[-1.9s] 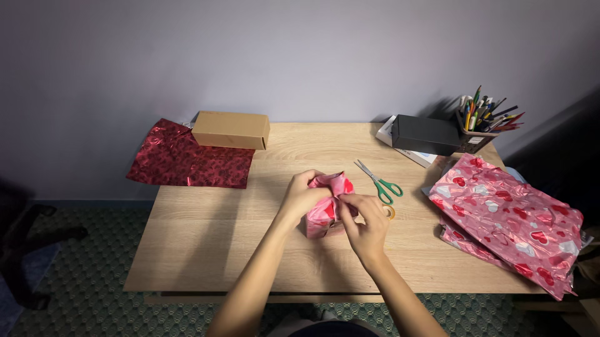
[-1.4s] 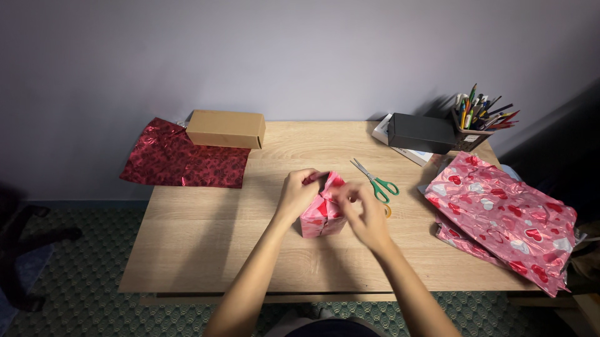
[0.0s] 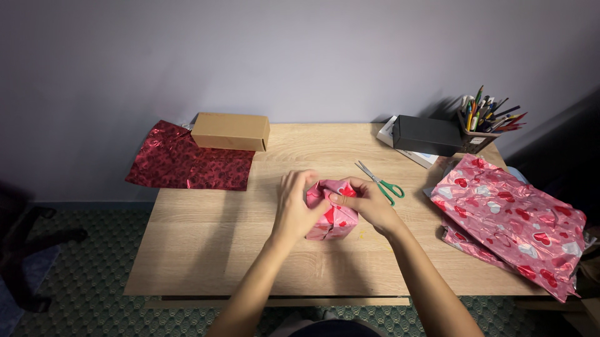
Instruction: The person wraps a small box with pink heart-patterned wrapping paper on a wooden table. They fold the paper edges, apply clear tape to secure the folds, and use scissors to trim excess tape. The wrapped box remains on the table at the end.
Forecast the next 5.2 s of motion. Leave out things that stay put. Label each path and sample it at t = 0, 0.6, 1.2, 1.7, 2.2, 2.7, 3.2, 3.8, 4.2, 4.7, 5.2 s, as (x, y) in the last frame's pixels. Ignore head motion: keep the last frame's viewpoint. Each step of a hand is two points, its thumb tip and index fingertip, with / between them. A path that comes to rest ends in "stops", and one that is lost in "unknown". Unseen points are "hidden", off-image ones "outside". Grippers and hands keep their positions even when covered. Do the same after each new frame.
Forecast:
left hand: (323, 200)/(312, 178) (329, 198)/(339, 180) (318, 184)/(330, 173) (325, 183)/(334, 178) (316, 188)/(322, 173) (319, 194)/(325, 182) (321, 195)/(325, 184) (317, 175)/(322, 176) (323, 202)/(325, 184) (317, 199)/(328, 185) (327, 226)/(327, 189)
right hand: (332, 199)/(330, 192) (339, 204)/(338, 199) (332, 203)/(331, 195) (331, 204)/(331, 197) (332, 204)/(332, 200) (330, 198)/(334, 199) (331, 200)/(331, 190) (326, 201)/(328, 190) (334, 198)/(337, 196) (347, 202)/(339, 187) (333, 217)/(337, 192)

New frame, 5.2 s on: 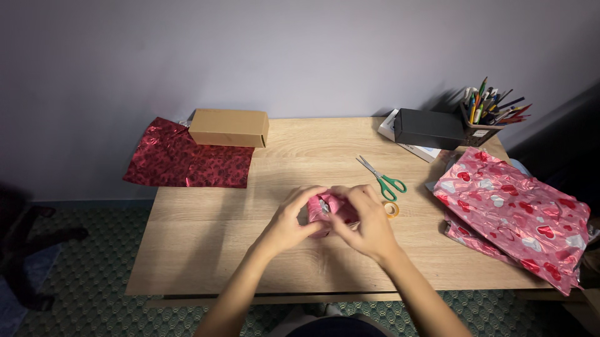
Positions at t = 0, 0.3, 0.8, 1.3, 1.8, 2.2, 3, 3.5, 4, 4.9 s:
left hand: (325, 226)/(325, 188) (322, 221)/(324, 188) (322, 220)/(326, 194) (323, 223)/(321, 181) (319, 186)/(320, 175) (310, 178)/(321, 172) (320, 195)/(298, 189) (322, 194)/(314, 193) (322, 198)/(321, 194) (325, 201)/(323, 190)
right hand: (331, 217)/(335, 192) (334, 210)/(337, 189) (337, 231)/(338, 222) (343, 203)/(339, 181) (335, 182)/(354, 172) (335, 209)/(328, 199) (329, 189)/(333, 164) (333, 180)/(330, 173) (333, 176)/(341, 176) (337, 174)/(332, 171)

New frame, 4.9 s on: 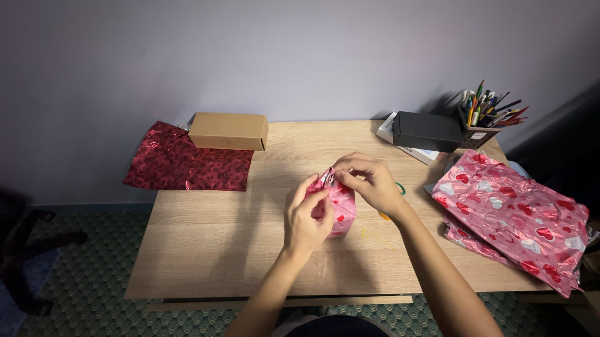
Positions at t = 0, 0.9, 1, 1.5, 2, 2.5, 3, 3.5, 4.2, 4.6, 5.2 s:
left hand: (328, 202)/(326, 192) (324, 191)/(328, 181) (323, 193)/(328, 183) (329, 227)/(329, 190) (328, 220)/(332, 212) (337, 235)/(328, 189) (332, 218)/(332, 187) (334, 219)/(326, 193) (331, 223)/(329, 220) (331, 221)/(330, 215) (324, 216)/(328, 214)
right hand: (340, 175)/(335, 172) (337, 198)/(336, 187) (343, 198)/(340, 189) (341, 198)/(335, 192) (348, 229)/(336, 217) (341, 218)/(334, 197) (337, 221)/(332, 193) (338, 214)/(333, 202) (346, 227)/(334, 216) (349, 227)/(335, 217) (389, 206)/(390, 196)

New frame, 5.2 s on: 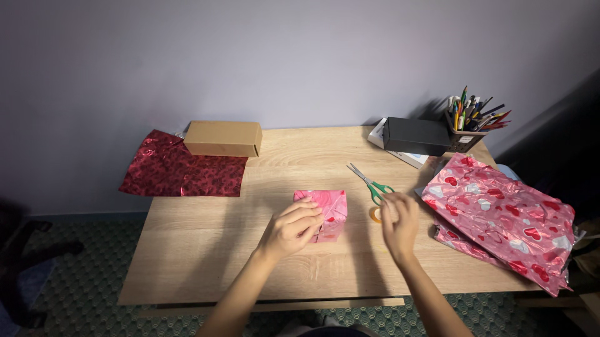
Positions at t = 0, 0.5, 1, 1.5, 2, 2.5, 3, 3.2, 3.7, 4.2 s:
roll of clear yellowish tape: (377, 214) (363, 208) (344, 181) (335, 179) (327, 181) (335, 178) (336, 179) (336, 182) (339, 184) (340, 187)
left hand: (318, 221)/(321, 218) (322, 222)/(318, 221) (337, 210)/(334, 181) (324, 181)/(330, 172) (320, 181)/(331, 181) (339, 198)/(335, 179) (337, 203)/(332, 177) (337, 203)/(334, 178) (338, 205)/(338, 179) (340, 207)/(339, 180)
right hand: (383, 209)/(384, 200) (362, 211)/(365, 209) (350, 195)/(347, 187) (344, 196)/(338, 188) (341, 204)/(333, 193) (343, 201)/(336, 192) (345, 199)/(338, 195) (346, 198)/(337, 195) (346, 195)/(338, 197) (349, 190)/(338, 196)

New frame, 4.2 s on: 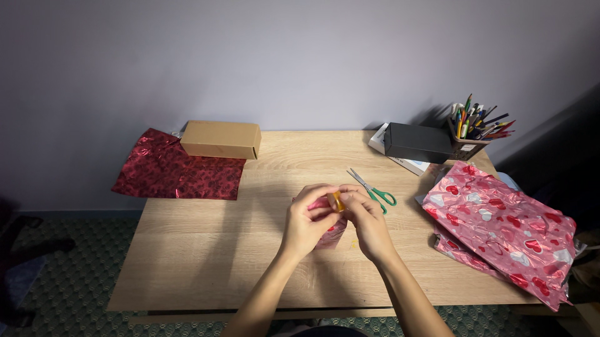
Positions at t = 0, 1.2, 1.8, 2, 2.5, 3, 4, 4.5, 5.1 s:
roll of clear yellowish tape: (337, 200) (323, 191) (323, 194) (324, 195) (322, 194) (324, 195) (325, 194) (319, 189) (323, 193)
left hand: (337, 216)/(337, 188) (327, 199)/(315, 172) (319, 191)/(325, 186) (319, 190)/(325, 185) (314, 187)/(325, 186) (317, 187)/(324, 185) (316, 185)/(323, 184) (303, 180)/(317, 174) (320, 184)/(326, 185)
right hand: (346, 198)/(335, 204) (337, 200)/(328, 189) (332, 204)/(324, 199) (333, 202)/(323, 200) (332, 203)/(322, 199) (332, 202)/(324, 199) (333, 199)/(323, 196) (325, 197)/(321, 198) (332, 197)/(325, 195)

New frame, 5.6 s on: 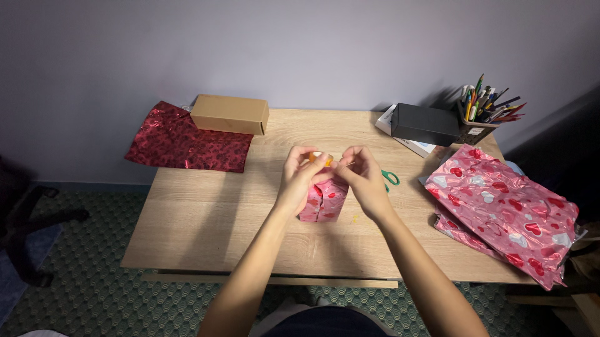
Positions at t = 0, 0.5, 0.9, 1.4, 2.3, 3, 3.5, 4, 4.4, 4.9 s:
small box in pink heart-patterned paper: (324, 198) (324, 198) (324, 198) (324, 198) (324, 198) (324, 198) (324, 198) (324, 198) (322, 186) (324, 185)
roll of clear yellowish tape: (321, 159) (319, 158) (321, 159) (328, 162) (327, 161) (327, 168) (333, 166) (322, 156) (272, 177) (266, 206)
left hand: (323, 155)/(318, 151) (330, 161)/(315, 149) (332, 162)/(319, 152) (318, 152)/(325, 161) (320, 154)/(326, 157) (324, 168)/(327, 181) (327, 164)/(337, 165) (316, 150)/(316, 162) (283, 175)/(274, 168) (278, 204)/(260, 180)
right hand: (337, 164)/(340, 156) (334, 163)/(332, 163) (338, 163)/(338, 167) (341, 166)/(338, 168) (336, 162)/(335, 161) (353, 156)/(349, 157) (356, 151)/(352, 152) (337, 200)/(345, 138) (330, 201)/(332, 147) (333, 199)/(342, 152)

